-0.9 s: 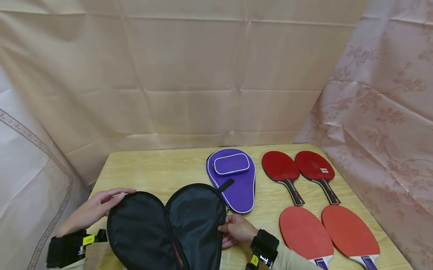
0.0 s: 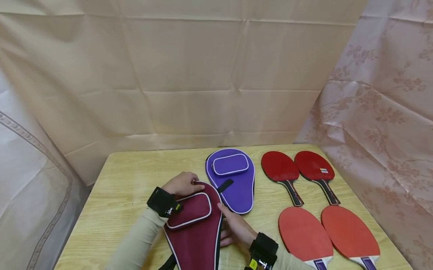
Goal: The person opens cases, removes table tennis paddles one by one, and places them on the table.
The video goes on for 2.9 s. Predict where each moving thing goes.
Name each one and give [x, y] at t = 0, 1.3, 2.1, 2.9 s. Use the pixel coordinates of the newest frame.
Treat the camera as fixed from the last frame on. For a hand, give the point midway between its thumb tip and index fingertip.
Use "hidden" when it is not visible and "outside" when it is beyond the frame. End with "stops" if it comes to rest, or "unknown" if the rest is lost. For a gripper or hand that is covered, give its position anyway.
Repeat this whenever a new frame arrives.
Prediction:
maroon paddle case: [195, 228] [193, 229] [176, 204] [171, 190]
left hand: [202, 188] [165, 209] [152, 182] [148, 173]
right hand: [215, 213] [211, 222] [196, 196] [190, 185]

